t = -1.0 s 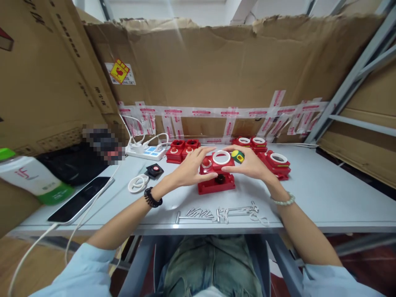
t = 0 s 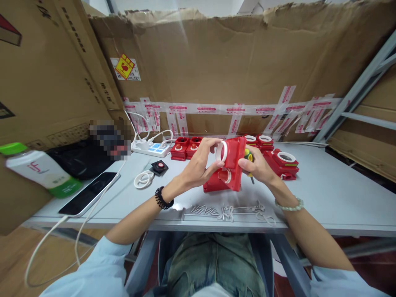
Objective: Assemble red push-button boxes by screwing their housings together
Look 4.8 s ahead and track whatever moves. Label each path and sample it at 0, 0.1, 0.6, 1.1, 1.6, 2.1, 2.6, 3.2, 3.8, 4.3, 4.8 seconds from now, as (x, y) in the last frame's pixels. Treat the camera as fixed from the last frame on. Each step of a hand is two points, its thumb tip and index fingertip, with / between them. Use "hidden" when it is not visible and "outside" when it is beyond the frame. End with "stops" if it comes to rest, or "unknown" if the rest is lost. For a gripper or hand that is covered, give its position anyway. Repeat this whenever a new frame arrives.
green and yellow screwdriver: (249, 156) (247, 158) (240, 159) (241, 159) (245, 158) (241, 158) (237, 165) (242, 156) (245, 157) (243, 157) (251, 152)
red box cover: (230, 163) (228, 163) (225, 154) (223, 153) (230, 152) (228, 153) (222, 163) (232, 151) (233, 151) (234, 151) (240, 159)
white plastic ring: (222, 152) (220, 151) (213, 152) (214, 151) (219, 150) (215, 150) (208, 159) (217, 148) (168, 167) (143, 174) (143, 175)
left hand: (225, 165)/(225, 143) (223, 160)/(224, 144) (211, 144)/(215, 153) (214, 146)/(220, 149) (218, 154)/(220, 136) (214, 149)/(219, 148) (211, 143)/(203, 161) (218, 159)/(220, 139) (174, 172)/(170, 162) (152, 189)/(151, 177) (224, 175)/(223, 144)
right hand: (234, 160)/(230, 156) (229, 167)/(228, 147) (226, 168)/(225, 140) (224, 167)/(228, 139) (225, 167)/(231, 136) (223, 169)/(227, 139) (223, 172)/(220, 146) (225, 165)/(230, 136) (225, 166)/(233, 136) (225, 166)/(232, 137) (233, 160)/(237, 135)

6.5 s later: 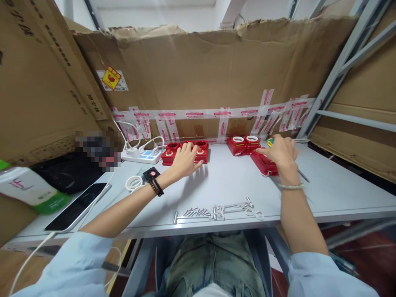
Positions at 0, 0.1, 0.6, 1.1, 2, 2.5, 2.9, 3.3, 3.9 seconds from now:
green and yellow screwdriver: (271, 144) (276, 148) (248, 159) (218, 155) (239, 150) (239, 150) (235, 151) (238, 149) (223, 160)
red box cover: (187, 149) (179, 145) stops
red push-button box with white ring: (265, 162) (267, 162) (241, 168) (203, 177) (195, 161) (195, 162) (193, 161) (192, 159) (195, 161)
small metal hammer with cord: hidden hidden hidden (221, 184) (209, 180) stops
left hand: (201, 160)/(197, 150) (196, 165)/(193, 154) (199, 178)/(198, 166) (207, 189)/(209, 157) (198, 175)/(194, 151) (198, 174)/(194, 150) (196, 174)/(193, 151) (196, 171)/(191, 149) (199, 173)/(197, 151)
right hand: (256, 149)/(271, 142) (260, 154)/(275, 151) (243, 172)/(241, 158) (206, 161)/(207, 159) (251, 128)/(247, 143) (250, 129)/(246, 143) (237, 140)/(244, 135) (223, 143)/(227, 145) (211, 163)/(215, 167)

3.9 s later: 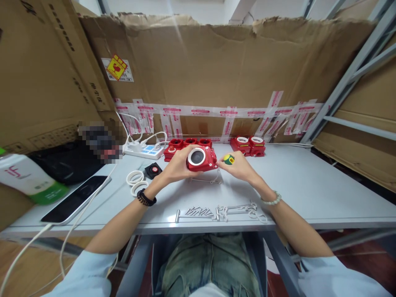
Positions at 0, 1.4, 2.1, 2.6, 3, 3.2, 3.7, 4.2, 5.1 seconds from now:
green and yellow screwdriver: (228, 160) (247, 186) (257, 157) (230, 156) (223, 151) (225, 151) (224, 151) (227, 152) (223, 149)
red push-button box with white ring: (200, 159) (193, 158) (205, 176) (205, 176) (205, 177) (204, 177) (204, 179) stops
small metal hammer with cord: (212, 181) (225, 190) (232, 206) stops
left hand: (204, 172)/(203, 149) (195, 170)/(195, 150) (211, 187)/(213, 165) (213, 187)/(214, 165) (213, 187)/(214, 166) (213, 187)/(214, 166) (225, 172)/(226, 174) (227, 172)/(226, 172) (227, 170)/(227, 166)
right hand: (216, 162)/(220, 167) (248, 195)/(247, 194) (246, 139)/(253, 151) (230, 128)/(233, 141) (214, 141)/(221, 143) (215, 145)/(220, 140) (217, 148)/(215, 140) (214, 146)/(219, 140) (213, 147)/(218, 140)

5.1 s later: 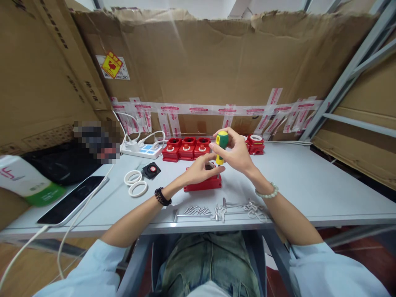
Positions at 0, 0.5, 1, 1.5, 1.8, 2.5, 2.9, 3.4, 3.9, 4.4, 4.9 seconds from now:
green and yellow screwdriver: (221, 148) (225, 148) (227, 148) (242, 146) (241, 146) (227, 144) (224, 142) (217, 142) (217, 141) (219, 139) (221, 140)
left hand: (226, 169)/(226, 165) (225, 169)/(220, 169) (219, 178)/(216, 176) (218, 174)/(216, 175) (207, 207)/(207, 210) (215, 183)/(214, 164) (215, 184)/(214, 164) (214, 185)/(213, 165) (219, 158)/(219, 161) (220, 158)/(219, 158) (221, 159)/(221, 160)
right hand: (211, 146)/(216, 139) (212, 145)/(217, 137) (210, 144)/(216, 141) (239, 122)/(243, 131) (235, 125)/(239, 135) (222, 130)/(227, 138) (216, 132)/(223, 129) (212, 140)/(210, 127) (212, 135)/(212, 131) (212, 136)/(214, 132) (212, 135)/(216, 131)

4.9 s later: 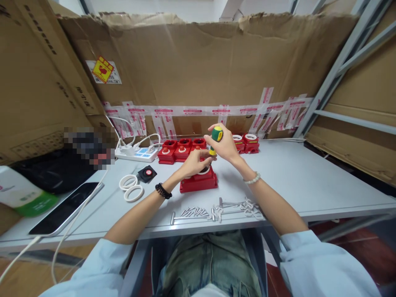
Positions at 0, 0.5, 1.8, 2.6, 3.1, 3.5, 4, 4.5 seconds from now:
green and yellow screwdriver: (215, 141) (217, 141) (216, 141) (216, 142) (211, 141) (214, 141) (216, 139) (230, 129)
left hand: (216, 160)/(216, 161) (216, 158)/(213, 160) (216, 161)/(216, 158) (216, 159)/(215, 160) (215, 159)/(209, 160) (212, 162)/(212, 164) (212, 169)/(211, 161) (210, 160)/(206, 162)
right hand: (205, 136)/(210, 132) (205, 134)/(210, 130) (206, 134)/(211, 131) (203, 137)/(210, 133) (203, 139)/(214, 139) (205, 138)/(213, 136) (207, 136)/(213, 134) (221, 122)/(227, 121)

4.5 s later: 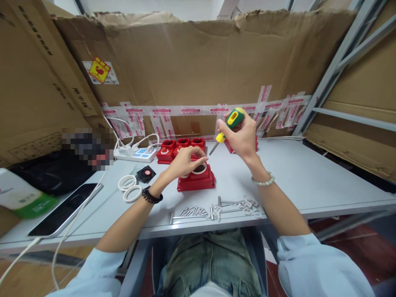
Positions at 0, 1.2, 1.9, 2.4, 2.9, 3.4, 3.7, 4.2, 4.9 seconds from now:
green and yellow screwdriver: (228, 128) (212, 143) (203, 152) (196, 153) (199, 153) (198, 153) (195, 153) (197, 154) (204, 150)
red push-button box with white ring: (196, 177) (210, 174) (210, 177) stops
left hand: (208, 159)/(205, 161) (210, 184)/(207, 166) (208, 185)/(205, 172) (207, 185)/(205, 174) (203, 174)/(202, 177) (205, 177)/(201, 177) (206, 178)/(197, 176) (207, 177)/(200, 176) (206, 174)/(201, 168)
right hand: (218, 121)/(224, 119) (202, 137)/(210, 131) (192, 151)/(199, 139) (187, 155)/(186, 144) (191, 154)/(189, 140) (186, 151)/(190, 142) (184, 152)/(191, 142) (183, 157)/(185, 142) (189, 148)/(195, 140)

